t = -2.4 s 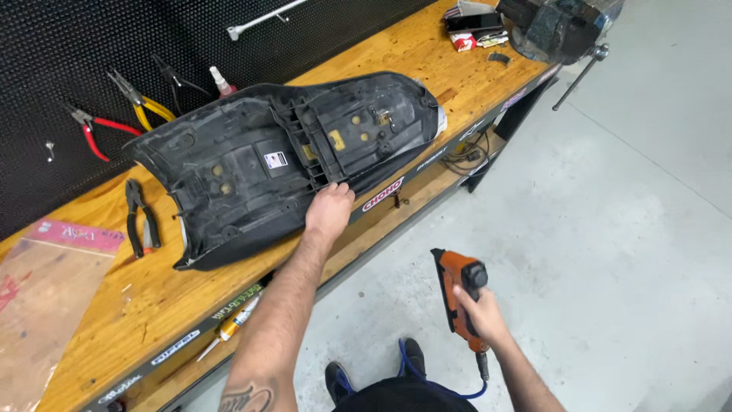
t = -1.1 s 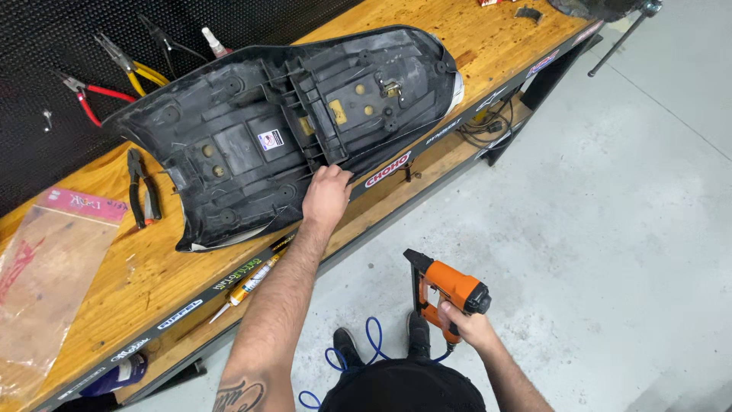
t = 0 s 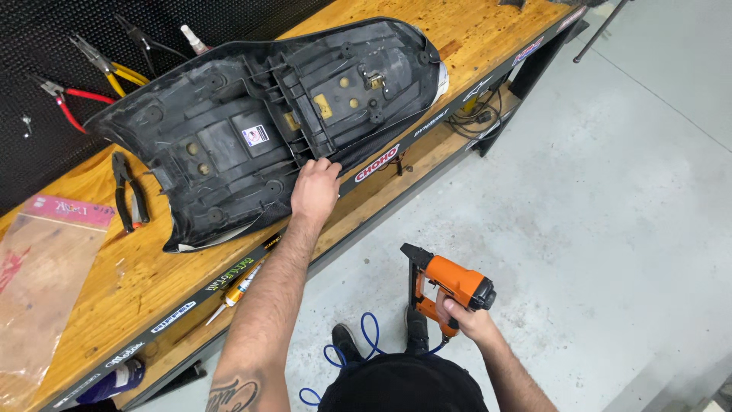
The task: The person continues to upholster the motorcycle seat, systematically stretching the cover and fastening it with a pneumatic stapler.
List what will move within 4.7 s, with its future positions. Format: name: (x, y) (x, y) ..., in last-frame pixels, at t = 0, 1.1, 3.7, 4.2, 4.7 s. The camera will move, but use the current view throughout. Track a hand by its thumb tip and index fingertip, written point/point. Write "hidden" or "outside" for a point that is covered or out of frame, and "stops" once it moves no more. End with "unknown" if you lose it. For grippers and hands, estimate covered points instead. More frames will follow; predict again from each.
motorcycle seat with black Yamaha cover: (272, 128) (271, 126) (268, 116) (274, 95) (249, 36)
orange pneumatic stapler: (448, 288) (427, 285) hidden hidden hidden
right hand: (443, 306)/(442, 319) (436, 296)/(435, 314) (318, 175)/(308, 138) (310, 146)/(310, 102) (428, 105)/(431, 101)

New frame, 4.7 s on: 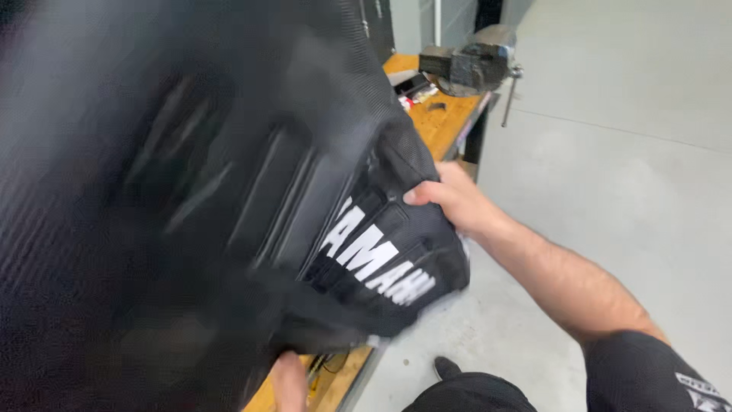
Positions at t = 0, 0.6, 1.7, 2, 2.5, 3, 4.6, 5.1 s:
motorcycle seat with black Yamaha cover: (252, 200) (345, 272) (377, 309) (369, 308) (365, 309) (378, 314) (368, 300) (369, 295)
left hand: (298, 359)/(296, 353) (322, 372)/(331, 358) (380, 384)/(378, 392) (381, 391)/(385, 401) (358, 400)/(371, 407) (409, 411)/outside (351, 373)/(335, 395) (334, 356)/(324, 382)
right hand: (410, 204)/(410, 199) (401, 252)/(397, 269) (420, 253)/(414, 267) (496, 326)/(477, 289) (495, 319)/(496, 320) (500, 326)/(497, 338) (436, 277)/(428, 286) (421, 278)/(429, 267)

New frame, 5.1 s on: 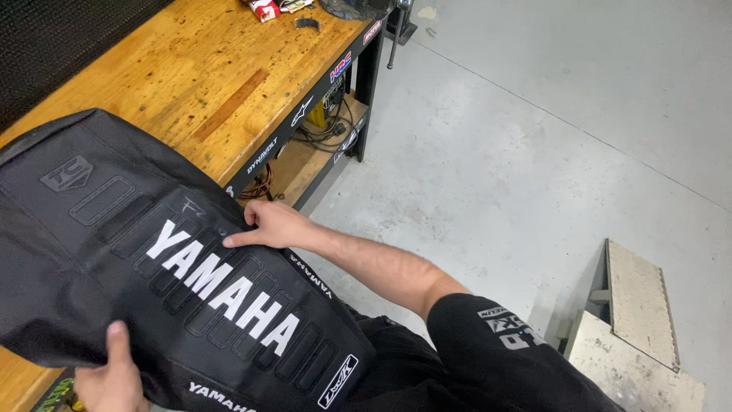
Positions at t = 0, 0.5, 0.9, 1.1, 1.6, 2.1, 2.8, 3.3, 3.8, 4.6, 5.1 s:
motorcycle seat with black Yamaha cover: (172, 261) (164, 263) (159, 262) (156, 267) (167, 278) (153, 284) (175, 291) (177, 309) (178, 314) (198, 306) (211, 290)
left hand: (118, 331)/(109, 358) (144, 324)/(123, 338) (117, 330)/(110, 349) (116, 329)/(107, 362) (105, 337)/(112, 346) (79, 349)/(115, 353) (120, 353)/(140, 357) outside outside outside (267, 398)/(277, 391)
right hand: (229, 249)/(252, 233) (225, 240)/(252, 226) (221, 229)/(246, 226) (218, 224)/(237, 224) (242, 240)/(249, 221) (270, 295)/(262, 257) (155, 363)/(132, 343) (152, 372)/(127, 386) (151, 411)/(146, 384) (157, 411)/(155, 378) (187, 386)/(177, 363)

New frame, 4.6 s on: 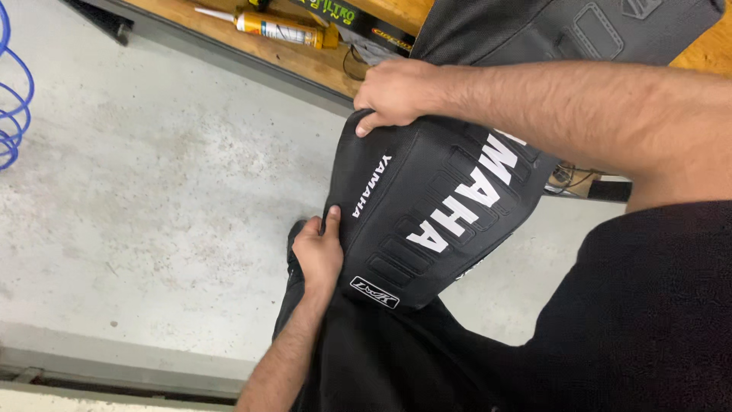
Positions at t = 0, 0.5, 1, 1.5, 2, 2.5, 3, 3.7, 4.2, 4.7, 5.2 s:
motorcycle seat with black Yamaha cover: (475, 154) (479, 155) (478, 150) (496, 129) (485, 136) (483, 141) (490, 133) (475, 122) (466, 118) (482, 120) (479, 114)
left hand: (334, 214)/(320, 248) (368, 232)/(369, 235) (379, 163)/(374, 164) (379, 153)/(374, 171) (394, 152)/(388, 144) (393, 135)/(390, 154) (394, 146)/(392, 163) (393, 144)/(387, 155) (388, 150)/(384, 157) (405, 111)/(406, 136) (410, 111)/(413, 130)
right hand: (358, 142)/(377, 123) (381, 161)/(388, 135) (364, 155)/(375, 130) (393, 136)/(395, 107) (373, 131)/(389, 112) (384, 138)/(369, 114) (412, 50)/(419, 30) (538, 214)/(497, 216) (536, 211)/(492, 214) (540, 206)/(496, 205) (530, 203)/(492, 195)

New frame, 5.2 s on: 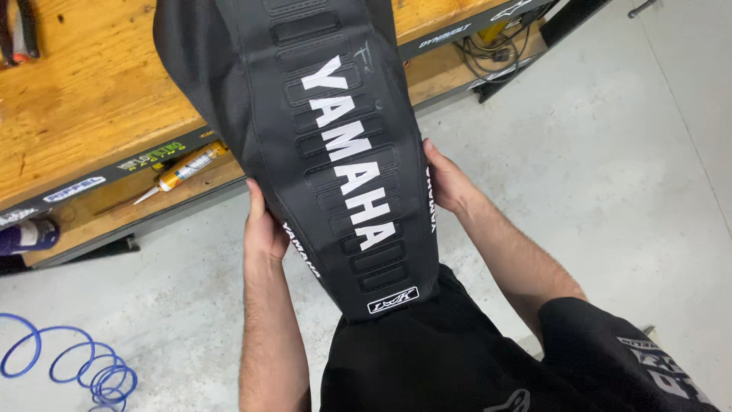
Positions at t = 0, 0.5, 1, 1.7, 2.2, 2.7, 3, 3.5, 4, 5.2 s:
motorcycle seat with black Yamaha cover: (315, 120) (313, 126) (323, 128) (328, 140) (324, 123) (322, 119) (316, 119) (317, 108) (315, 112) (306, 97)
left hand: (248, 176)/(283, 174) (271, 216)/(279, 211) (358, 320)/(354, 316) (357, 312)/(353, 304) (360, 301)/(356, 292) (325, 273)/(330, 261) (279, 210)/(274, 205) (276, 159)/(249, 167) outside outside
right hand: (423, 141)/(403, 153) (435, 174)/(407, 185) (424, 300)/(416, 277) (419, 289)/(417, 280) (419, 261)/(415, 268) (444, 229)/(423, 234) (436, 159)/(423, 151) (380, 96)/(417, 43) outside outside

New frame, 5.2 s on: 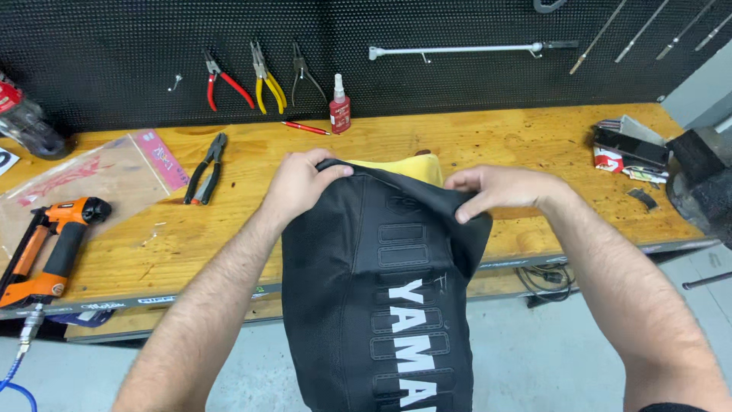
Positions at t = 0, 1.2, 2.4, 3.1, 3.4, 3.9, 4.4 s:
left hand: (351, 176)/(343, 171) (322, 168)/(315, 171) (335, 162)/(323, 164) (306, 145)/(312, 173) (301, 147)/(302, 167) (296, 154)/(299, 177) (304, 148)/(308, 160)
right hand: (459, 229)/(437, 203) (426, 154)/(428, 151) (408, 149)/(419, 163) (444, 138)/(429, 161) (452, 139)/(452, 166) (460, 144)/(451, 161) (440, 140)/(433, 157)

